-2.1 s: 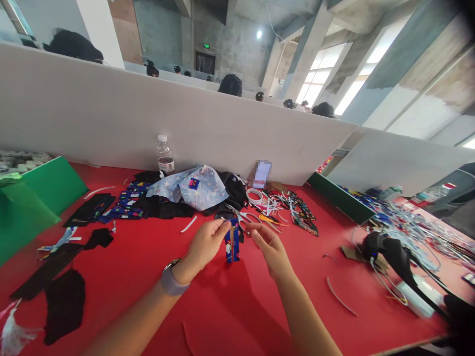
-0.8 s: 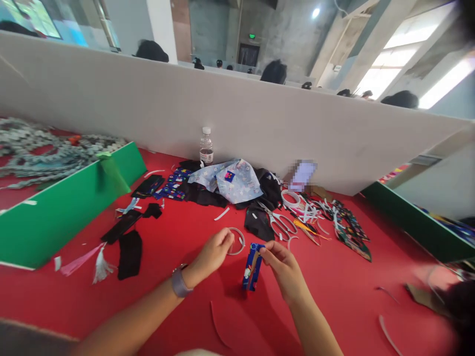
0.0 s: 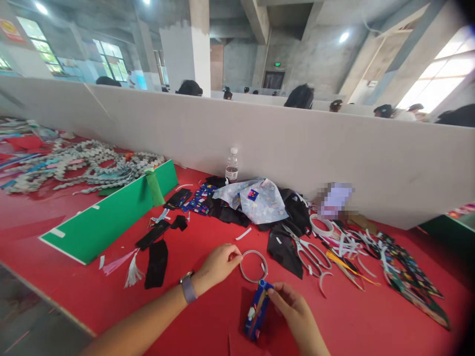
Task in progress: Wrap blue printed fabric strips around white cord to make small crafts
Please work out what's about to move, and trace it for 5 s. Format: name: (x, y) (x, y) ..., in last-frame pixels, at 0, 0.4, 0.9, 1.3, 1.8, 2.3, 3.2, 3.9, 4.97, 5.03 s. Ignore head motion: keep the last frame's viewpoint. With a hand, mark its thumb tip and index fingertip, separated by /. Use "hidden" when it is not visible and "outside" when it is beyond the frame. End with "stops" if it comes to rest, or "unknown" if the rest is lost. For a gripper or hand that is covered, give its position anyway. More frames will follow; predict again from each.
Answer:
dark blue printed fabric strip: (258, 311) (255, 309) (254, 310) (261, 301) (262, 283) (242, 249) (232, 224) (217, 241) (213, 248) (216, 251)
light blue printed fabric sheet: (254, 200) (255, 198) (259, 203) (259, 203) (259, 203) (255, 200) (262, 232) (258, 249) (266, 262) (269, 263)
small blue printed fabric scrap: (252, 195) (252, 195) (252, 195) (252, 195) (252, 195) (252, 195) (252, 195) (341, 306) (347, 306) (347, 306)
left hand: (242, 256)/(241, 258) (247, 207)/(246, 203) (275, 235)/(278, 235) (261, 253)/(262, 255) (264, 299)/(265, 290) (247, 270)/(241, 263) (241, 236)/(241, 234) (230, 258)/(232, 252) (203, 259)/(207, 257) (206, 262)/(209, 259)
right hand: (269, 289)/(269, 295) (266, 288)/(261, 291) (263, 288)/(266, 295) (274, 283)/(274, 290) (282, 273)/(279, 279) (294, 218)/(297, 215) (296, 271)/(289, 260) (326, 297)/(319, 286) (296, 216)/(298, 217) (300, 217)/(304, 216)

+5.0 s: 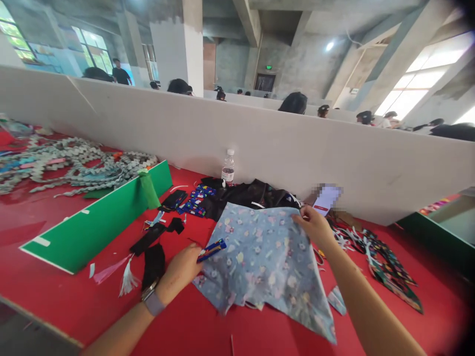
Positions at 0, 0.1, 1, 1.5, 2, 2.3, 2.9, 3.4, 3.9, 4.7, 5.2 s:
dark blue printed fabric strip: (212, 250) (214, 253) (186, 248) (166, 244) (207, 261) stops
light blue printed fabric sheet: (266, 262) (268, 262) (262, 262) (275, 261) stops
right hand: (291, 216)/(293, 217) (295, 216)/(298, 215) (258, 230)/(255, 221) (225, 270)/(229, 237) (229, 248)/(234, 229) (230, 248)/(234, 229) unknown

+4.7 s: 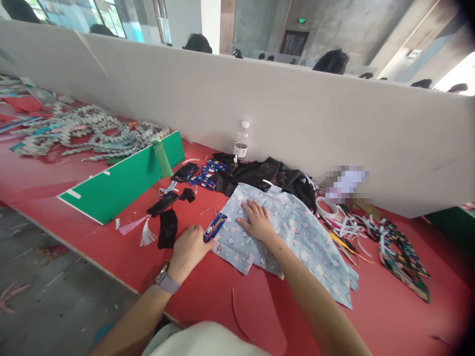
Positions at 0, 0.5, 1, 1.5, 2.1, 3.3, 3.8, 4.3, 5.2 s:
left hand: (211, 238)/(202, 237) (213, 238)/(203, 238) (189, 237)/(184, 238) (207, 246)/(200, 243) (197, 250)/(195, 255) (211, 240)/(206, 236) (211, 241)/(208, 237) (211, 241)/(208, 238) (210, 228)/(207, 221)

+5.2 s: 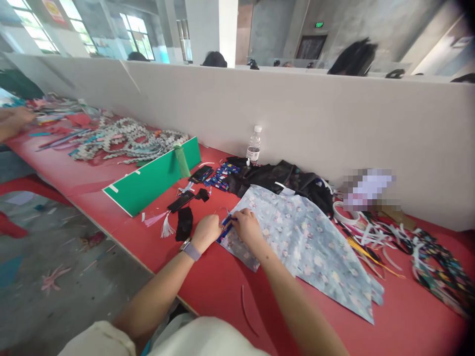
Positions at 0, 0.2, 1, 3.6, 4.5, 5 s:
dark blue printed fabric strip: (225, 228) (225, 229) (226, 227) (263, 206) (260, 208) (262, 213)
light blue printed fabric sheet: (296, 241) (296, 241) (296, 241) (306, 210) (291, 207) (286, 205)
left hand: (222, 226)/(220, 220) (223, 226)/(221, 219) (229, 224)/(226, 217) (268, 199)/(270, 200) (264, 204)/(264, 202) (266, 211)/(267, 207)
right hand: (234, 222)/(232, 218) (235, 222)/(232, 217) (234, 222)/(232, 217) (354, 247)/(359, 237) (347, 221)/(350, 216) (339, 227)/(339, 219)

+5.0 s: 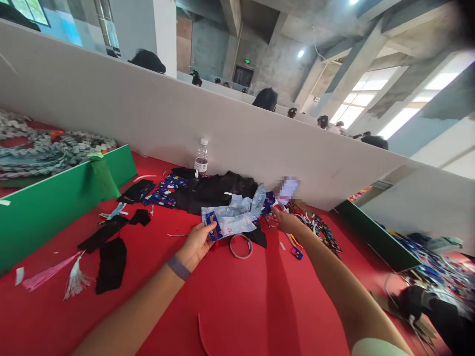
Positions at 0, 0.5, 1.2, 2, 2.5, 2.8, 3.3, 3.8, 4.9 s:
dark blue printed fabric strip: (213, 226) (215, 234) (218, 239) (216, 240) stops
light blue printed fabric sheet: (235, 215) (237, 221) stops
large metal scissors: (272, 219) (302, 248) (312, 229) (249, 298) (240, 285) (239, 282) (237, 280) (237, 280) (234, 273)
left hand: (217, 223)/(218, 220) (220, 231)/(219, 226) (223, 235)/(221, 231) stops
right hand: (274, 224)/(273, 218) (309, 260)/(305, 250) (321, 223)/(301, 216) (258, 287)/(247, 313) (246, 279)/(239, 299) (243, 278)/(239, 298) (242, 277)/(239, 298) (241, 279)/(239, 300) (240, 268)/(233, 291)

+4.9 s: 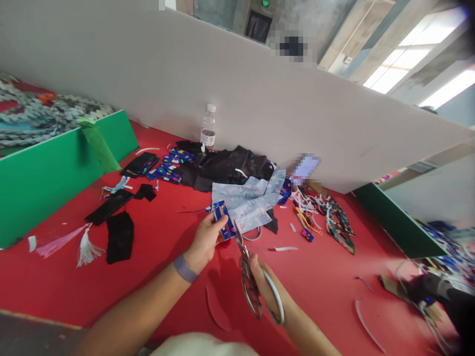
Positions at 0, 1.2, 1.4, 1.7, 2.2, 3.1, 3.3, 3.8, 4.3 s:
large metal scissors: (247, 262) (246, 260) (246, 257) (244, 254) (243, 255) (245, 252) (244, 251) stops
right hand: (251, 251)/(242, 270) (250, 252)/(243, 273) (250, 249)/(242, 270) (249, 244)/(242, 266) (248, 246)/(240, 265) (252, 242)/(239, 261) (251, 241)/(239, 260) (248, 239)/(239, 258) (246, 239)/(239, 258)

